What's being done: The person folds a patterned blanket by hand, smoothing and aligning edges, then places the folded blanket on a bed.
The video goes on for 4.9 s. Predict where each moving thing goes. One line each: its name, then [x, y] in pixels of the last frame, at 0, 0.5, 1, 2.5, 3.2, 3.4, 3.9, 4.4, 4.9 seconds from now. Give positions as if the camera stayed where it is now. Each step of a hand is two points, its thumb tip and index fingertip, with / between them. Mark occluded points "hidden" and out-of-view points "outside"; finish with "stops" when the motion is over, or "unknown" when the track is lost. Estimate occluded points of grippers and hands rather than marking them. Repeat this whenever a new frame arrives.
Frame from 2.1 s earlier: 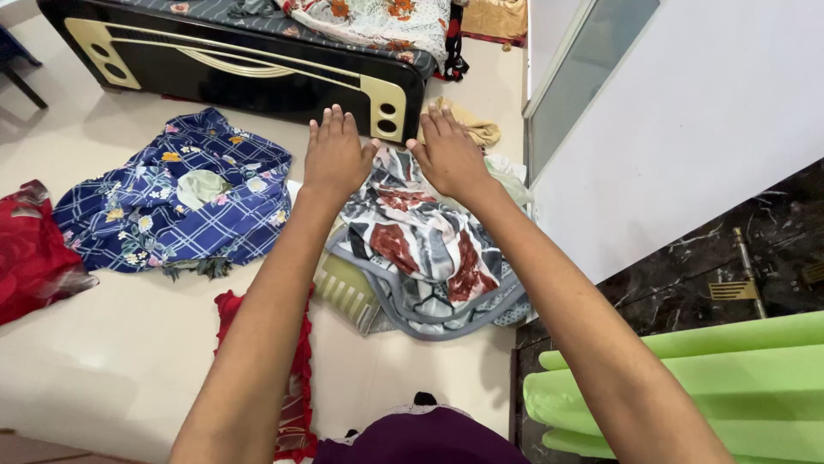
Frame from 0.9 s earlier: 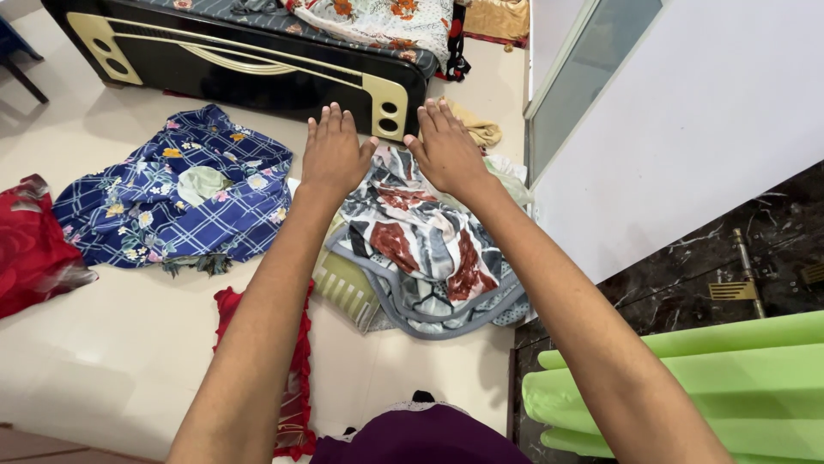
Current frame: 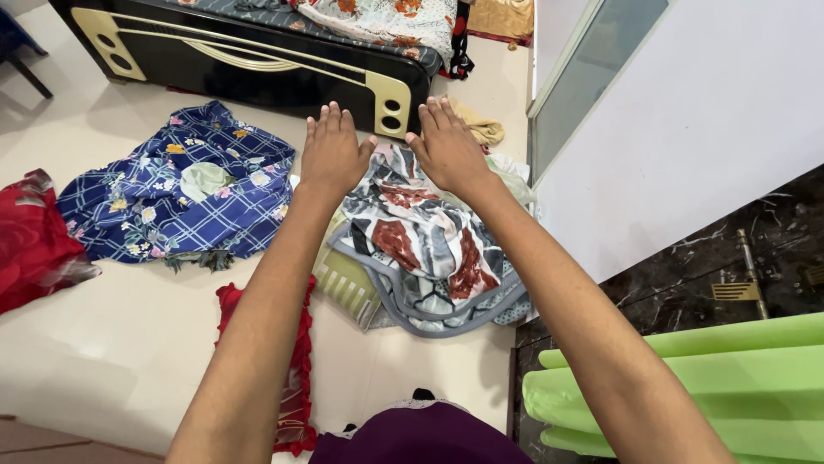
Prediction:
left hand: [373, 139]/[342, 109] [367, 141]/[336, 112] [364, 142]/[333, 112] [401, 108]/[376, 79] [386, 96]/[364, 72] [381, 93]/[361, 70] [378, 101]/[359, 80] [382, 104]/[366, 84] [392, 126]/[377, 105]
right hand: [410, 135]/[425, 105] [402, 141]/[418, 110] [400, 141]/[416, 111] [460, 105]/[474, 82] [415, 98]/[429, 79] [400, 97]/[413, 78] [395, 97]/[407, 78] [400, 102]/[411, 84] [412, 126]/[419, 107]

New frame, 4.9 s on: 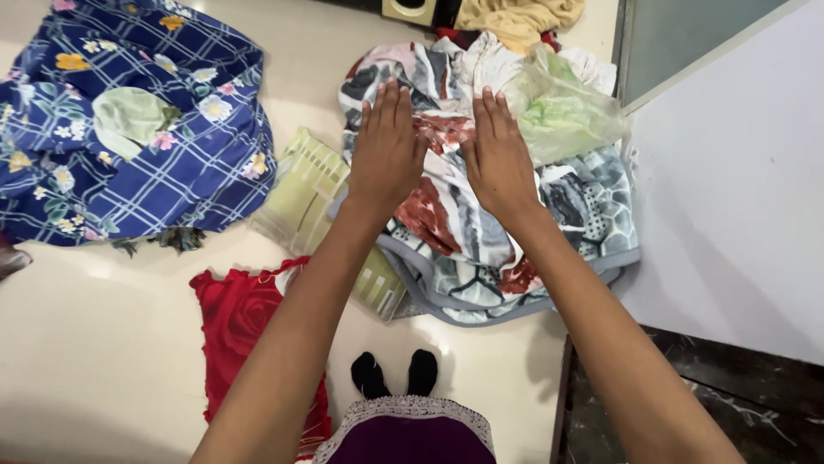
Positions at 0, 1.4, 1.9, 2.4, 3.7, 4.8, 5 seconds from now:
grey, white and rust-red patterned blanket: [447, 180] [447, 180] [475, 170] [462, 184] [423, 151] [432, 6] outside
left hand: [428, 134]/[402, 90] [460, 165]/[448, 136] [465, 167]/[455, 138] [458, 181]/[466, 148] [423, 119]/[421, 112] unknown
right hand: [466, 140]/[481, 98] [493, 189]/[512, 172] [518, 211]/[519, 201] [480, 177]/[480, 174] [436, 155]/[444, 139] unknown

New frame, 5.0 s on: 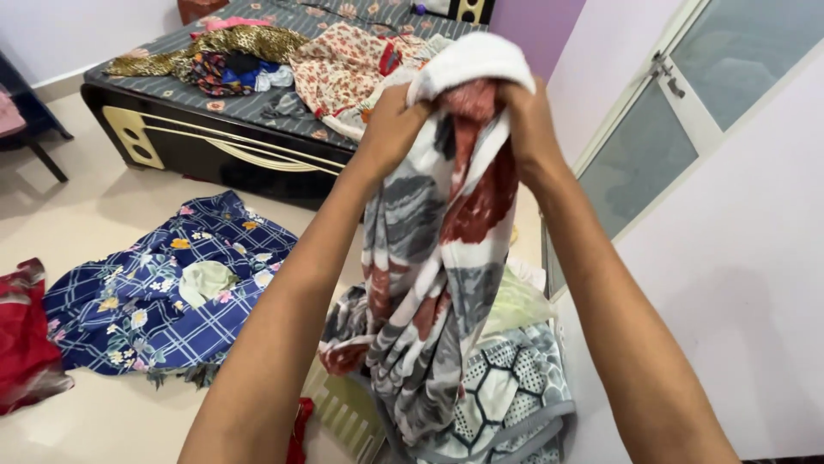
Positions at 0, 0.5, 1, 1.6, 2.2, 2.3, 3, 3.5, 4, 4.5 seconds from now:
grey, white and rust-red patterned blanket: [431, 232] [431, 241] [417, 264] [389, 274] [372, 256] [369, 264] [385, 258] [371, 258] [376, 282] [358, 257]
left hand: [431, 105]/[442, 100] [426, 81]/[437, 81] [422, 154]/[425, 149] [391, 103]/[405, 102] [268, 50]/[271, 49] [278, 70]/[282, 69] [383, 72]/[395, 71] [297, 91]/[278, 78] [399, 167]/[404, 147] [317, 87]/[330, 83]
right hand: [499, 91]/[481, 92] [510, 52]/[484, 62] [494, 81]/[470, 86] [429, 124]/[421, 115] [479, 194]/[475, 187] [484, 182]/[475, 170] [437, 163]/[433, 156] [490, 168]/[478, 158] [399, 152]/[397, 129] [421, 177]/[427, 152]

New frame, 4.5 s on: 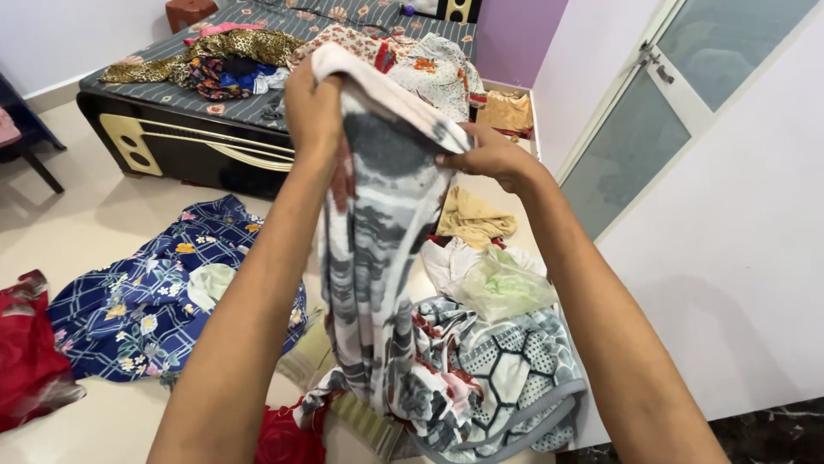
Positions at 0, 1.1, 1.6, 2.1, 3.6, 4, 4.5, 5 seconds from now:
grey, white and rust-red patterned blanket: [380, 245] [362, 264] [350, 275] [362, 266] [364, 245] [386, 259] [368, 241] [386, 252]
left hand: [337, 79]/[348, 73] [347, 93]/[353, 71] [343, 119]/[325, 107] [380, 109]/[378, 107] [306, 3]/[278, 6] [404, 125]/[407, 107] [348, 24]/[337, 21] [375, 109]/[364, 99]
right hand: [438, 163]/[441, 139] [379, 174]/[369, 173] [391, 187]/[394, 195] [383, 160]/[376, 167] [413, 164]/[405, 168] [401, 95]/[405, 105] [391, 181]/[397, 184] [426, 113]/[425, 119]

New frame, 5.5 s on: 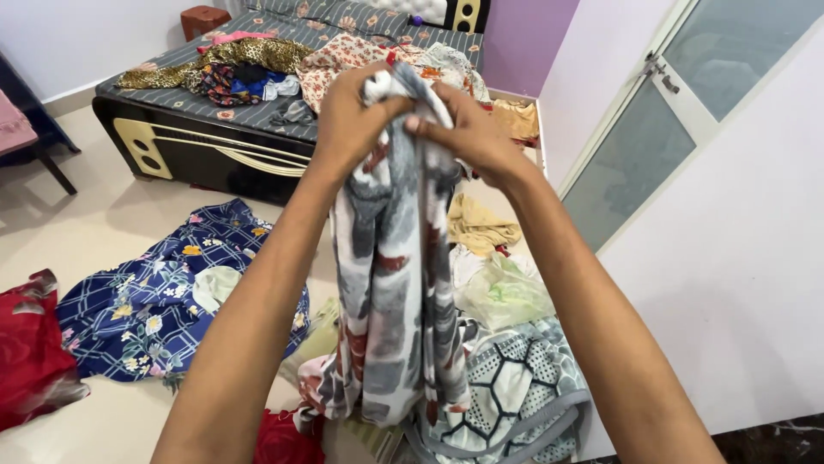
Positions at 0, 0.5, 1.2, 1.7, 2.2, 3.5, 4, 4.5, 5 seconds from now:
grey, white and rust-red patterned blanket: [390, 258] [377, 224] [388, 242] [367, 221] [399, 255] [405, 276] [398, 281] [399, 281] [386, 260]
left hand: [407, 98]/[391, 76] [346, 49]/[333, 38] [392, 68]/[398, 67] [336, 30]/[315, 19] [412, 123]/[411, 115] [414, 126]/[407, 126] [427, 119]/[428, 129] [433, 147]/[435, 116] [404, 78]/[420, 82]
right hand: [407, 124]/[413, 116] [453, 95]/[449, 99] [417, 134]/[425, 129] [430, 142]/[424, 153] [407, 97]/[417, 111] [451, 136]/[457, 140] [436, 136]/[428, 128] [435, 125]/[428, 121] [411, 155]/[421, 161]

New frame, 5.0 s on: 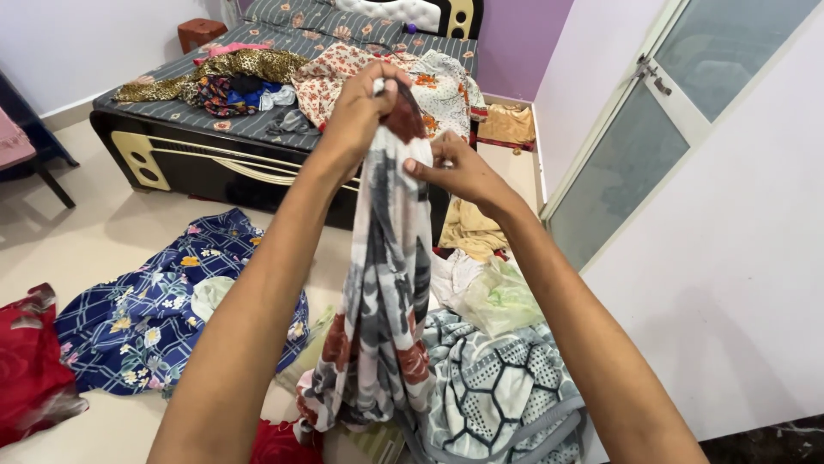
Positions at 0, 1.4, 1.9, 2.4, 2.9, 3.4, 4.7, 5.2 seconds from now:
grey, white and rust-red patterned blanket: [382, 271] [422, 245] [434, 232] [424, 232] [402, 244] [413, 260] [446, 247] [437, 243]
left hand: [397, 88]/[412, 92] [453, 176]/[452, 182] [430, 212]/[413, 210] [373, 155]/[379, 147] [421, 77]/[415, 68] [438, 129]/[429, 104] [479, 219]/[448, 217] [403, 205]/[404, 197]
right hand: [406, 165]/[416, 170] [499, 28]/[503, 22] [512, 15]/[513, 14] [548, 20]/[551, 22] [468, 87]/[473, 53] [473, 87]/[459, 59] [501, 36]/[497, 10] [548, 42]/[548, 25]

